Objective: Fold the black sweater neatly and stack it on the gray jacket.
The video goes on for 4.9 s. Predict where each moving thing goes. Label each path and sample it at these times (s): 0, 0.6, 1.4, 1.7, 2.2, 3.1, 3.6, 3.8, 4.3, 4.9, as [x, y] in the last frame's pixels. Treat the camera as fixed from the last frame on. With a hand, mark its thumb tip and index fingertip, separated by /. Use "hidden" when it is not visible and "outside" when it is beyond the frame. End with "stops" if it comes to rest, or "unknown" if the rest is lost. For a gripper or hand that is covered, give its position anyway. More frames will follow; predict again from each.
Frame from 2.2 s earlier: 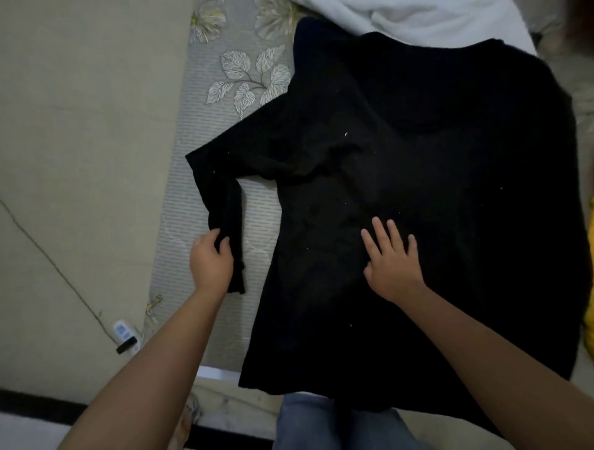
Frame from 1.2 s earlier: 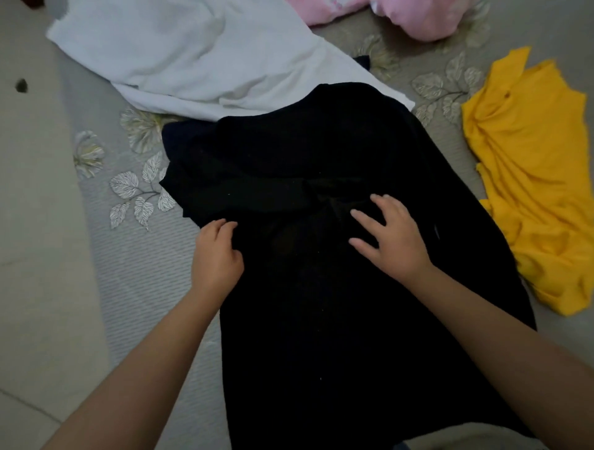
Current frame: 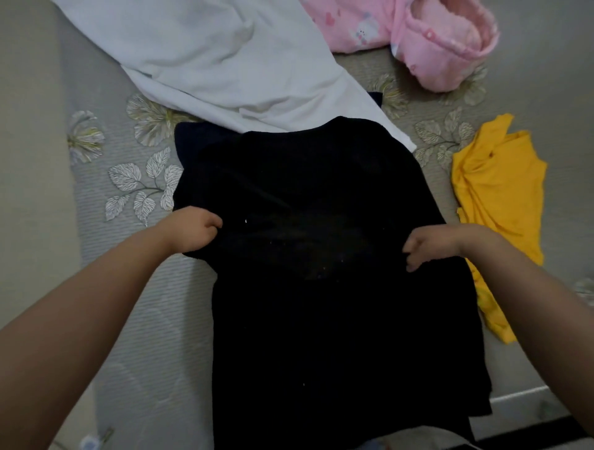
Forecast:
black sweater: [334, 278] [325, 269] [318, 260] [319, 275] [331, 291] [332, 321] [311, 296] [314, 285] [315, 277] [314, 278]
left hand: [220, 220]/[223, 225] [172, 189]/[170, 185] [186, 184]/[180, 172] [264, 258]/[260, 225] [333, 296]/[326, 258] [243, 305]/[227, 276] [269, 248]/[235, 213] [258, 232]/[234, 211] [205, 299]/[213, 275] [225, 244]/[220, 218]
right hand: [401, 276]/[415, 273] [375, 190]/[374, 181] [365, 185]/[376, 173] [343, 233]/[343, 214] [443, 350]/[462, 324] [324, 238]/[310, 208] [369, 254]/[371, 228] [370, 243]/[371, 217] [387, 247]/[389, 251] [377, 223]/[368, 209]

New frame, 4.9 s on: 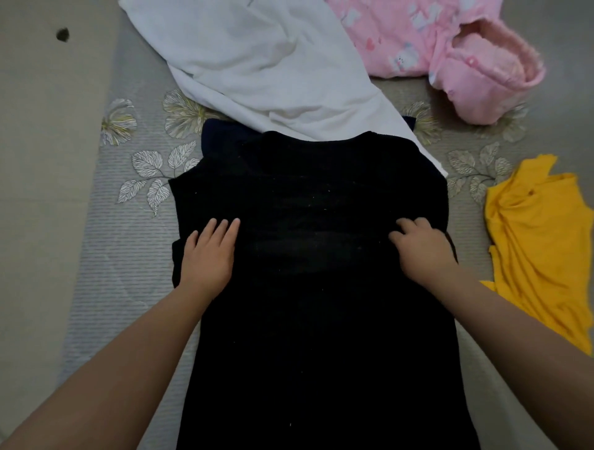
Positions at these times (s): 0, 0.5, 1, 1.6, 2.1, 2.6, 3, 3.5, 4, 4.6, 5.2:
black sweater: [320, 297] [318, 288] [318, 273] [322, 286] [324, 293] [324, 318] [325, 333] [322, 339] [304, 424] outside [324, 383]
left hand: [231, 243]/[231, 216] [217, 209]/[214, 216] [212, 200]/[212, 193] [257, 234]/[246, 207] [266, 373]/[251, 336] outside outside outside/[225, 449] outside outside [174, 329]/[174, 322]
right hand: [399, 245]/[389, 230] [407, 213]/[406, 212] [456, 170]/[454, 171] [382, 221]/[388, 202] [401, 373]/[408, 351] outside outside outside outside outside [477, 324]/[465, 317]

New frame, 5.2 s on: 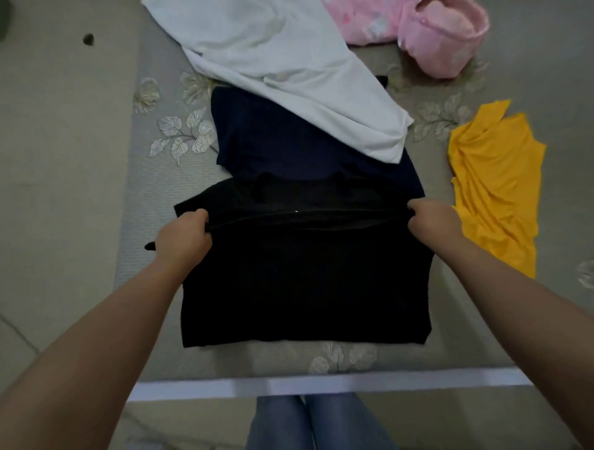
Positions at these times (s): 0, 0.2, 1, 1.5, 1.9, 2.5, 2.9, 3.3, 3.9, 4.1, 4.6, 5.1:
black sweater: [306, 264] [301, 254] [306, 254] [292, 249] [313, 238] [293, 264] [273, 253] [277, 254] [290, 254] [337, 267] outside outside
left hand: [197, 225]/[197, 223] [202, 191]/[199, 192] [240, 257]/[224, 238] [342, 246]/[357, 223] [400, 229]/[418, 220] [315, 216]/[327, 207] [198, 253]/[220, 240] [203, 291]/[228, 251] [230, 265]/[250, 259] [286, 264]/[307, 256] outside outside
right hand: [423, 219]/[416, 218] [406, 187]/[402, 191] [356, 251]/[359, 234] [385, 290]/[409, 276] [400, 285]/[401, 292] [356, 308]/[365, 311] [222, 350]/[240, 337] [208, 329]/[255, 289] [275, 339]/[293, 294] [349, 357]/[373, 305] outside outside

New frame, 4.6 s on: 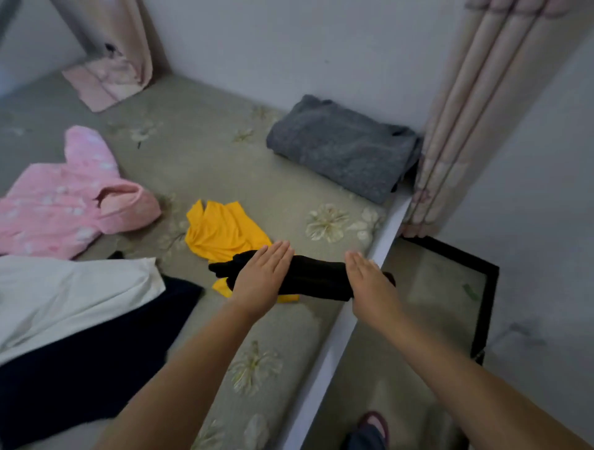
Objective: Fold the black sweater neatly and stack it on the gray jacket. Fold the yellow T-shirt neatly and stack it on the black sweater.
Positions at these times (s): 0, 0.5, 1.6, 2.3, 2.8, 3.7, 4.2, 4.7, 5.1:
black sweater: [306, 276] [361, 195] [346, 141] stops
yellow T-shirt: [227, 237] [227, 237] [227, 237] [235, 250] [270, 252] [279, 242] [294, 236] [292, 233] [291, 193]
left hand: [272, 274]/[282, 260] [345, 172]/[346, 172] [319, 160]/[317, 158] [263, 290]/[253, 289] [287, 311]/[295, 323] [269, 253]/[266, 236] [300, 271]/[290, 254] [294, 237]/[292, 233] [242, 170]/[247, 170]
right hand: [359, 309]/[353, 258] [415, 169]/[409, 136] [344, 157]/[339, 156] [270, 262]/[246, 250] [316, 222]/[322, 224] [344, 229]/[336, 223] [357, 213]/[347, 213] [355, 197]/[355, 198] [306, 133]/[301, 134]

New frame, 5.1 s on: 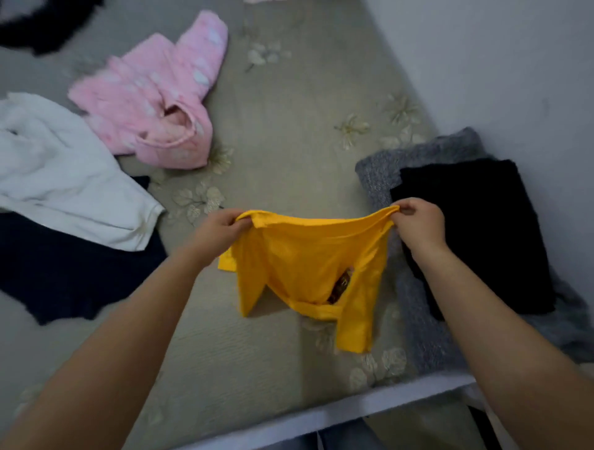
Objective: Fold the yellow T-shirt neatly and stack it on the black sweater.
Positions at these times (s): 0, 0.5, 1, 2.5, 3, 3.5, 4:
yellow T-shirt: [311, 269] [262, 145] outside [227, 254] [240, 269] [244, 258] [248, 254]
left hand: [250, 217]/[258, 220] outside unknown
right hand: [391, 217]/[383, 212] outside unknown

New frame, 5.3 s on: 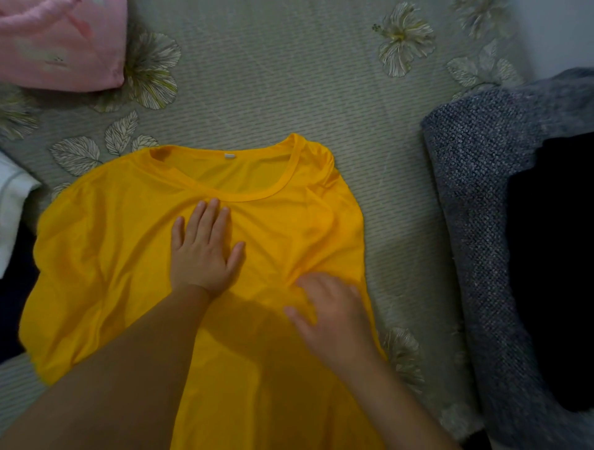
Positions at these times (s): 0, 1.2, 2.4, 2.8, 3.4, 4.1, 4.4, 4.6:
yellow T-shirt: [237, 306] [237, 304] [245, 304] [247, 297] [245, 327] [206, 358] [218, 362] [236, 352]
left hand: [239, 239]/[220, 211] [240, 240]/[221, 211] [239, 239]/[220, 208] [238, 239]/[221, 207] [212, 245]/[197, 219] [38, 338]/[38, 339] [153, 356]/[158, 359] [193, 376]/[198, 376]
right hand: [289, 302]/[295, 288] [316, 317]/[322, 281] [294, 259]/[286, 238] [282, 243]/[283, 217] [278, 267]/[299, 248] [171, 325]/[184, 289] [257, 284]/[271, 259] [279, 280]/[290, 261]

